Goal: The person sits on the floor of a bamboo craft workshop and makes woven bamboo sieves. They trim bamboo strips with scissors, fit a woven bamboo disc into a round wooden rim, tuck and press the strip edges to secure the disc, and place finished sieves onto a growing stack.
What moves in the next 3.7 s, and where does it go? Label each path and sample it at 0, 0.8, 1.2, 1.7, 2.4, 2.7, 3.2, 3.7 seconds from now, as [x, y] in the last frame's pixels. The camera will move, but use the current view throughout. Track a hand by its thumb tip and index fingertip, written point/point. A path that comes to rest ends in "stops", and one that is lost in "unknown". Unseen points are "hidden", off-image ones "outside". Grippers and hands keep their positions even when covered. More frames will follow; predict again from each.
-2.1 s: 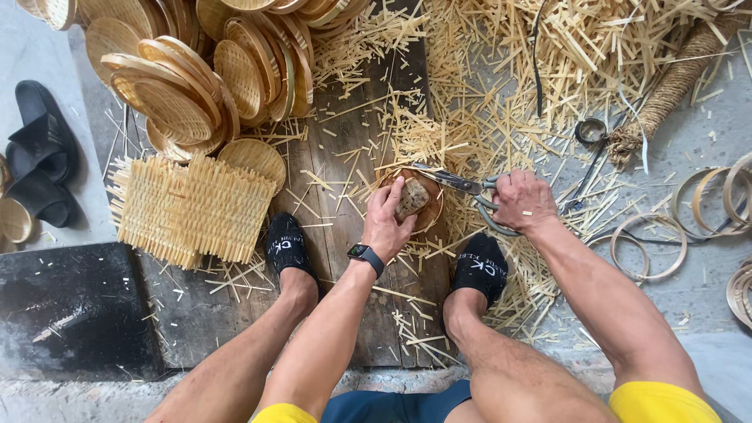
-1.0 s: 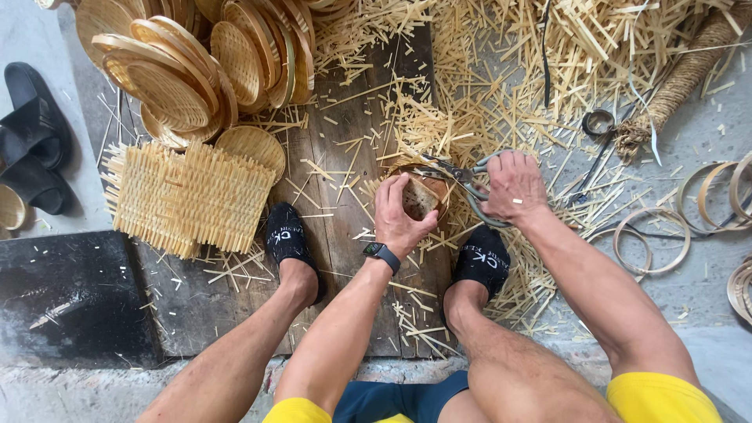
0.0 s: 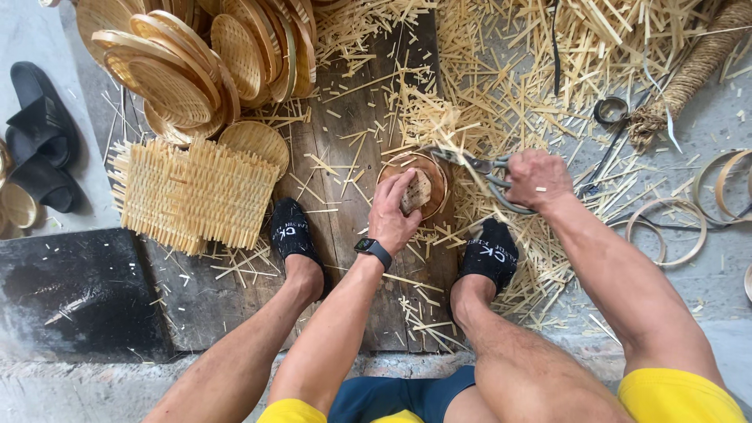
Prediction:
large metal scissors: [484, 169] [478, 176] [536, 166] stops
round wooden mold with handle: [416, 189] [417, 193] [398, 203] [404, 224] [407, 205] [430, 201] [439, 195] [478, 190]
small round bamboo sieve: [416, 187] [415, 191] [397, 206] [405, 221] [409, 207] [419, 182] [437, 171] [332, 34]
left hand: [414, 213]/[411, 171] [412, 215]/[433, 189] [379, 177]/[372, 172] [397, 184]/[395, 177] [392, 218]/[397, 214] [406, 198]/[403, 183] [423, 162]/[425, 160] [249, 3]/[301, 8]
right hand: [511, 173]/[520, 175] [502, 181]/[510, 178] [542, 179]/[547, 180] [429, 211]/[437, 203] [434, 210]/[442, 214] [440, 196]/[441, 191] [437, 196]/[444, 185] [496, 187]/[476, 175]

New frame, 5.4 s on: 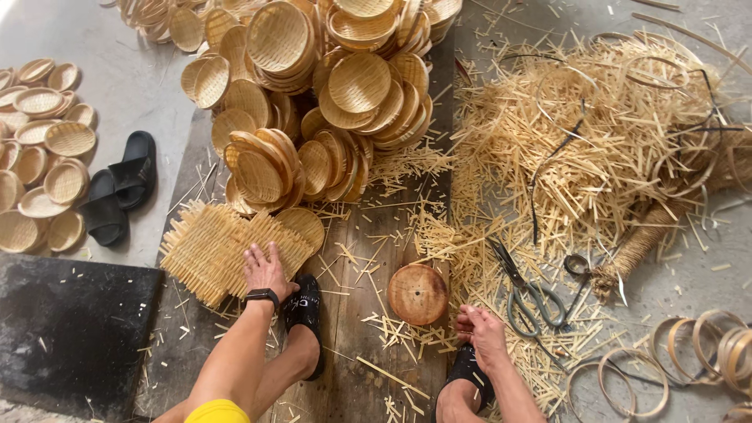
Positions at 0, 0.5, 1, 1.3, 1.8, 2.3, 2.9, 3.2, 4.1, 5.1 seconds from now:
woven bamboo mat: [266, 251] [314, 265] [370, 281] [407, 292] [418, 301] [418, 303] [403, 315] stops
thin bamboo rim ring: [633, 383] [633, 383] [633, 383] [633, 383] [633, 383] [633, 383] [631, 408] [606, 396] [399, 388] [400, 340]
right hand: [468, 305]/[459, 304] [446, 331]/[441, 334] [449, 332]/[442, 334] [466, 308]/[447, 307] [443, 309]/[450, 303] [444, 311]/[453, 303] outside [576, 375]/[579, 364] [400, 371]/[413, 359] [446, 318]/[430, 323]

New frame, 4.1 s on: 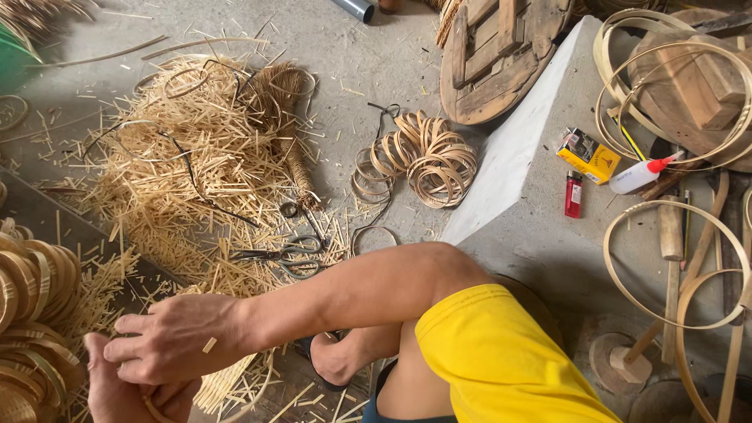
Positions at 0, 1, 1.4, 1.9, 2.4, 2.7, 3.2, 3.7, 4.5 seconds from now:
woven bamboo mat: [221, 378] [221, 378] [221, 378] [221, 378] [224, 327] [225, 325] [215, 322] [219, 323] [223, 335]
thin bamboo rim ring: [167, 388] [175, 368] [165, 357] [215, 334] [220, 328] [219, 326] [213, 324] [217, 325] [222, 337]
left hand: [89, 339]/[158, 325] [106, 356]/[141, 345] [98, 356]/[107, 371] [173, 360]/[167, 358] [192, 350]/[183, 347] [195, 348]/[188, 349] [179, 343]/[176, 343] [188, 343]/[181, 345] [196, 354]/[181, 373]
right hand: [143, 381]/[145, 364] [159, 317]/[165, 333] [161, 311]/[182, 331] [223, 305]/[226, 302] [239, 300]/[237, 295] [236, 299]/[236, 295] [225, 299]/[228, 294] [228, 301]/[230, 295] [229, 307]/[237, 288]

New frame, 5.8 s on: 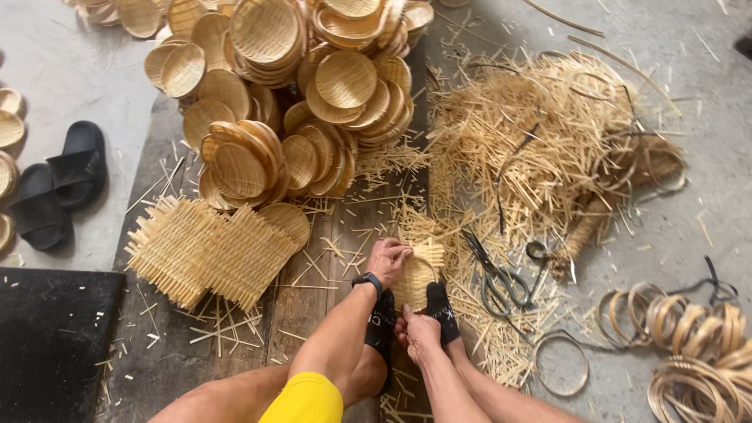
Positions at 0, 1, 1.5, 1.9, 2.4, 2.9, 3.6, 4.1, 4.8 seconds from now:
large metal scissors: [491, 271] [491, 271] [491, 271] [491, 271] [491, 271] [487, 277] [453, 292] [454, 291] [448, 286]
round wooden mold with handle: hidden hidden hidden hidden [410, 263] [393, 281] [411, 288] stops
woven bamboo mat: [417, 276] [409, 278] [402, 276] [403, 274] [413, 273] [393, 279] [409, 285] [405, 284] [409, 288]
thin bamboo rim ring: [416, 280] [410, 278] [402, 276] [404, 275] [413, 273] [393, 280] [409, 285] [405, 284] [409, 288]
left hand: [415, 248]/[415, 244] [413, 237]/[405, 244] [381, 248]/[377, 251] [386, 247]/[376, 243] [400, 287]/[412, 274] [409, 294]/[389, 262] [423, 303]/[401, 269] [414, 301]/[408, 270] [397, 303]/[416, 277]
right hand: [401, 301]/[400, 316] [420, 247]/[430, 262] [380, 243]/[395, 249] [399, 232]/[409, 233] [549, 281]/[559, 273] [486, 298]/[504, 278] [459, 307]/[477, 296] [466, 299]/[476, 292] [460, 301]/[477, 290]

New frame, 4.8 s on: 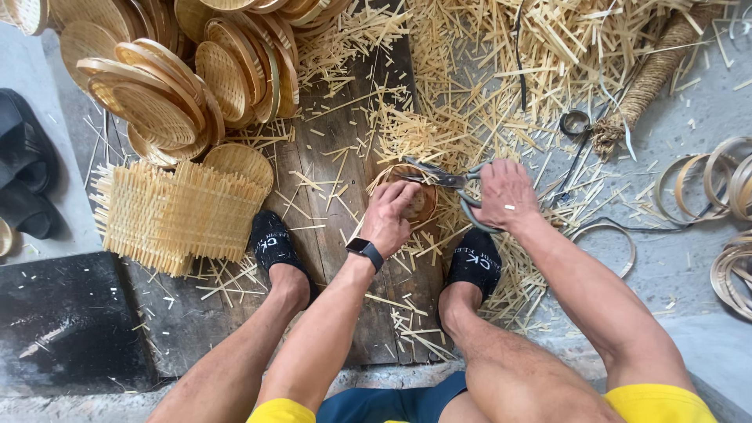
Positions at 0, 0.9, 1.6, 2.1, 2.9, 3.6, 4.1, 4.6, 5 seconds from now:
large metal scissors: [458, 183] [454, 180] [454, 181] [451, 181] [503, 155] stops
round wooden mold with handle: [410, 200] [397, 196] [399, 194] [393, 194] [416, 209] [413, 199] [403, 203] [401, 201] [409, 204]
woven bamboo mat: [408, 197] [396, 195] [398, 196] [391, 195] [415, 192] [410, 198] [401, 206] [399, 203] [397, 190]
thin bamboo rim ring: [408, 197] [396, 195] [398, 196] [391, 195] [415, 188] [410, 198] [401, 206] [399, 203] [397, 190]
left hand: [397, 217]/[413, 182] [404, 214]/[390, 174] [390, 211]/[399, 169] [404, 217]/[409, 182] [403, 185]/[405, 171] [389, 176]/[389, 169] [388, 215]/[390, 206] [391, 218]/[393, 212] [387, 206]/[384, 194]
right hand: [475, 197]/[497, 180] [479, 186]/[491, 180] [469, 193]/[489, 172] [475, 193]/[485, 187] [433, 186]/[430, 177] [436, 195]/[432, 190] [424, 199]/[428, 205] [418, 209]/[418, 217] [423, 205]/[425, 203]

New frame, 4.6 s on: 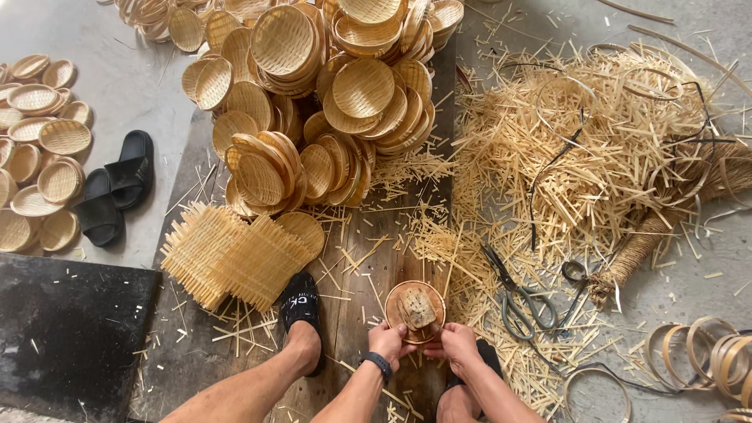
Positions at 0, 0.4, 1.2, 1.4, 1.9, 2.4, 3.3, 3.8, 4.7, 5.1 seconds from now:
round wooden mold with handle: [416, 310] [426, 314] [424, 311] [424, 311] [426, 308] [444, 325] [414, 303] [411, 303] [411, 303] hidden
woven bamboo mat: [415, 311] [419, 297] [422, 296] [423, 298] [426, 293] [390, 275] hidden hidden hidden hidden
thin bamboo rim ring: [415, 311] [419, 297] [422, 296] [423, 298] [426, 293] [390, 275] hidden hidden hidden hidden
woven bamboo mat: [263, 261] [263, 261] [263, 261] [263, 261] [263, 261] [263, 261] [263, 261] [263, 261] [309, 235] [409, 309]
left hand: [405, 323]/[408, 318] [408, 308]/[407, 298] [422, 288]/[417, 286] [417, 285]/[419, 288] [421, 274]/[421, 286] [380, 222]/[376, 249] [386, 280]/[383, 267] [298, 283]/[282, 240] [294, 247]/[306, 237] [405, 351]/[413, 326]
right hand: [431, 321]/[429, 328] [439, 316]/[439, 316] [409, 322]/[420, 322] [410, 318]/[420, 319] [419, 315]/[423, 315] [452, 326]/[444, 332] [433, 302]/[433, 296] [453, 300]/[438, 310] [475, 301]/[449, 307] [438, 314]/[441, 303]

